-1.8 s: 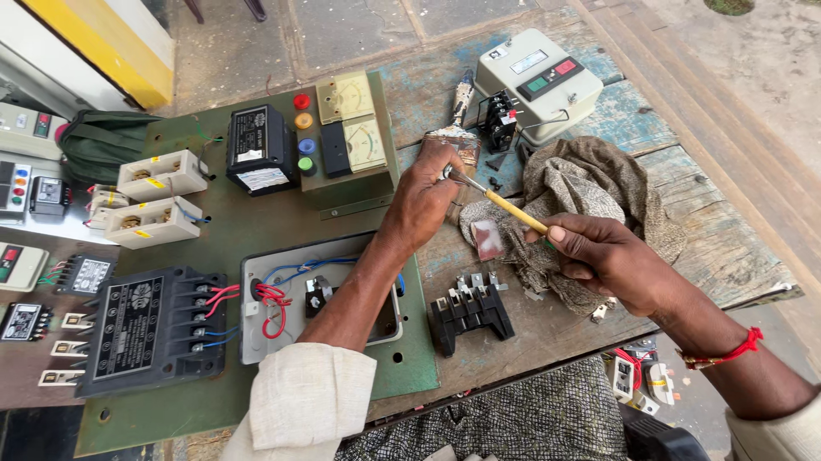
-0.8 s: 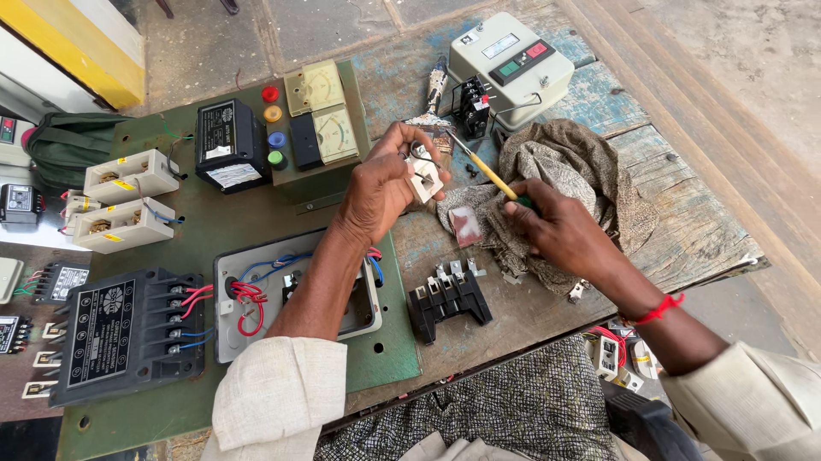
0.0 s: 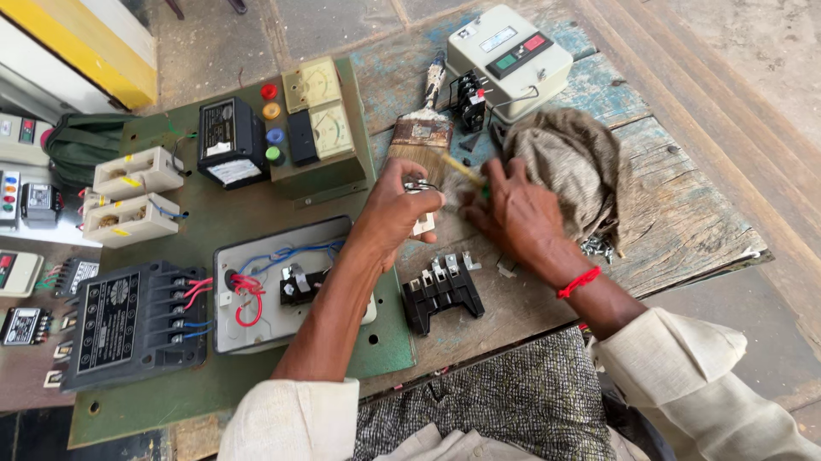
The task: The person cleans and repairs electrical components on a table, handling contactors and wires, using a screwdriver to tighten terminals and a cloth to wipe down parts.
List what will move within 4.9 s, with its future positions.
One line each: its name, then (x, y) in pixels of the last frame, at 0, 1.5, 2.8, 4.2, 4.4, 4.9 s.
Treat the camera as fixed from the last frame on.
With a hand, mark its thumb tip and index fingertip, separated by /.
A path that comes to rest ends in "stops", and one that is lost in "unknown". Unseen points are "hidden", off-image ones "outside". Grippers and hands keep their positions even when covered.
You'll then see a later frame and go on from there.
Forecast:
green-handled screwdriver with yellow shaft: (475, 178) (449, 149) (509, 174) (546, 195) (529, 208) (501, 202)
small white contactor coil: (421, 210) hidden hidden (434, 237) stops
brown woven rag: (567, 173) (595, 175) stops
left hand: (440, 200)/(425, 173) (423, 110)/(447, 121) (475, 191)/(470, 189) (570, 208)/(567, 154) (543, 216)/(548, 208) (513, 225)/(516, 231)
right hand: (464, 212)/(493, 175) (470, 179)/(455, 198) (528, 180)/(528, 163) (597, 72)/(570, 138) (538, 103)/(536, 157) (490, 124)/(498, 170)

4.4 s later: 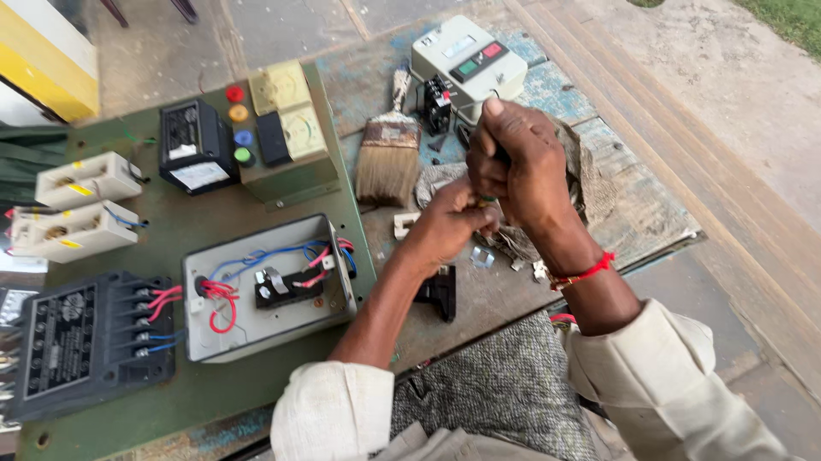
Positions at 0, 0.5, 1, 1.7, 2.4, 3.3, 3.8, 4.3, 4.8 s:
green-handled screwdriver with yellow shaft: (486, 196) (460, 191) (429, 186) (426, 183) (433, 193) (422, 193) (414, 195) (418, 183) (426, 182)
left hand: (499, 205)/(504, 197) (473, 216)/(476, 222) (444, 197)/(441, 196) (439, 195)/(438, 192) (400, 225)/(414, 208) (403, 225)/(404, 221) (408, 230)/(409, 224) (405, 227)/(408, 221) (402, 228)/(407, 223)
right hand: (488, 93)/(489, 145) (445, 116)/(455, 160) (409, 85)/(415, 131) (413, 83)/(418, 128) (445, 101)/(438, 142) (427, 106)/(425, 153) (409, 121)/(430, 170) (411, 102)/(404, 148) (439, 91)/(426, 143)

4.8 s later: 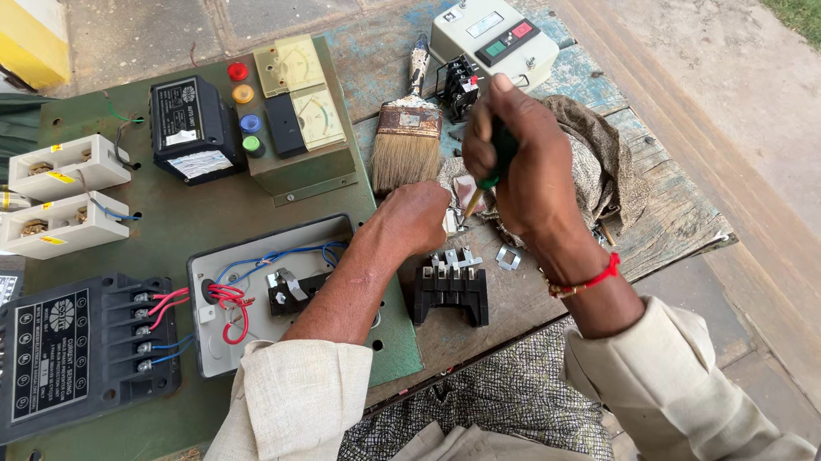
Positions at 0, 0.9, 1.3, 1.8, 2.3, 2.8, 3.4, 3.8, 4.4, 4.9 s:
green-handled screwdriver with yellow shaft: (481, 190) (496, 171) (484, 173) (481, 170) (474, 182) (478, 177) (476, 182) (474, 181) (474, 187) (482, 178)
left hand: (427, 228)/(432, 222) (428, 231)/(438, 215) (429, 229)/(433, 218) (427, 225)/(433, 217) (431, 233)/(434, 221) (438, 244)/(433, 226) (442, 245)/(432, 226) stops
right hand: (508, 89)/(482, 145) (575, 57)/(532, 107) (530, 79)/(492, 135) (506, 75)/(480, 137) (477, 90)/(475, 151) (511, 83)/(483, 133) (499, 92)/(487, 146) (495, 74)/(467, 128) (487, 80)/(461, 153) (499, 76)/(466, 138)

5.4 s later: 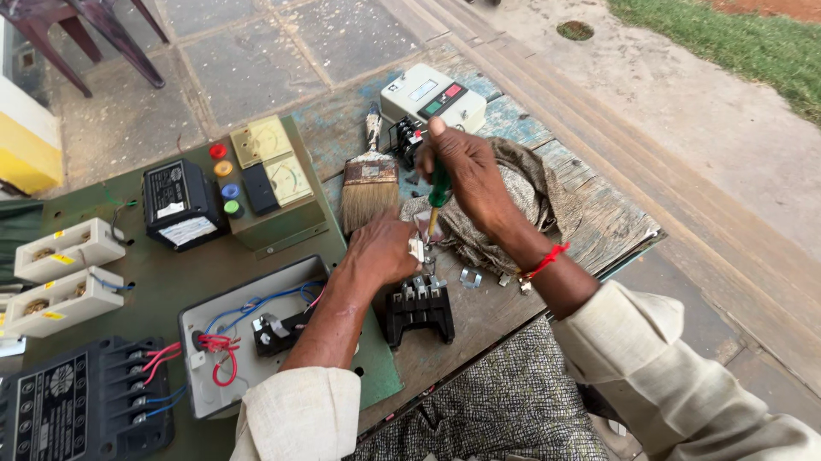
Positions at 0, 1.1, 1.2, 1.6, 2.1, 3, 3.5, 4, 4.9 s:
green-handled screwdriver with yellow shaft: (435, 207) (446, 217) (441, 223) (440, 217) (437, 219) (436, 219) (451, 191) (451, 226) (451, 227)
left hand: (416, 265)/(418, 234) (401, 258)/(403, 242) (401, 257)/(403, 241) (398, 254)/(402, 245) (396, 257)/(402, 246) (396, 257)/(402, 246) (398, 258)/(398, 247) (399, 251)/(404, 242) (401, 258)/(404, 245)
right hand: (434, 125)/(426, 170) (446, 190)/(462, 178) (439, 201)/(451, 185) (437, 198)/(452, 167) (435, 190)/(453, 177) (429, 200)/(447, 176) (468, 171)/(483, 169) (437, 236)/(444, 219) (445, 257)/(435, 240)

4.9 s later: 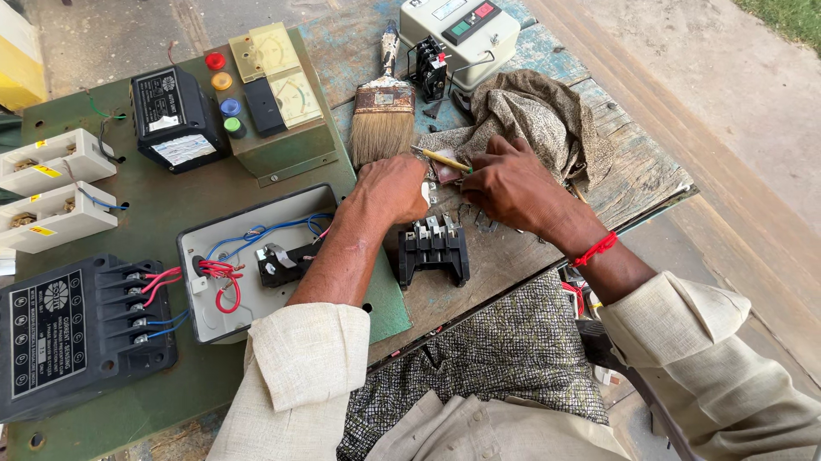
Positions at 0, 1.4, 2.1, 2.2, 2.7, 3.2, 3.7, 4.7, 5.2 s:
green-handled screwdriver with yellow shaft: (464, 169) (449, 202) stops
small reddish-white sandpaper piece: (445, 168) (445, 168) (445, 168) (445, 168) (445, 168) (445, 168) (445, 168) (461, 126) (465, 151)
short curved wire: (463, 210) (450, 164) (452, 157) (450, 153) (438, 131) (435, 135) (413, 136) (420, 132) (427, 128)
left hand: (409, 201)/(412, 188) (446, 164)/(459, 157) (460, 162)/(461, 166) (458, 159)/(458, 163) (442, 145)/(443, 148) (430, 136)/(432, 143) (404, 130)/(402, 139) (427, 136)/(424, 131) (440, 132)/(433, 124)
right hand: (457, 201)/(447, 183) (458, 156)/(457, 157) (461, 153)/(459, 159) (461, 144)/(457, 153) (507, 148)/(503, 129) (467, 152)/(487, 119) (516, 153)/(513, 150) (461, 127)/(470, 131) (475, 130)/(461, 133)

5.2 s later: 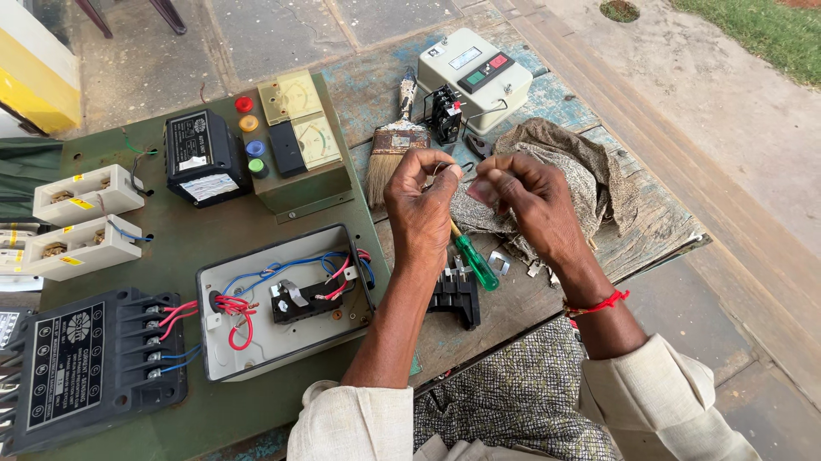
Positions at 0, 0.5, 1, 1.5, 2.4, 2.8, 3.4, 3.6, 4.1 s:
small reddish-white sandpaper piece: (484, 192) (479, 181) (463, 190) (475, 192) (451, 157) (417, 164) (364, 193) (354, 202) (355, 199)
short curved wire: (445, 166) (471, 175) (464, 173) (488, 190) (469, 175) (459, 172) (447, 167) stops
left hand: (458, 171)/(452, 164) (473, 181)/(467, 178) (467, 175)/(472, 160) (470, 178)/(475, 174) (468, 178)/(468, 185) (459, 180)/(460, 187) (442, 172)/(445, 179) (446, 174)/(447, 182) (448, 179)/(449, 186)
right hand: (494, 171)/(479, 173) (480, 174)/(475, 178) (476, 191)/(470, 185) (488, 178)/(488, 177) (479, 171)/(480, 175) (467, 167)/(468, 170) (460, 169)/(458, 172) (465, 166)/(460, 170) (458, 163)/(457, 168)

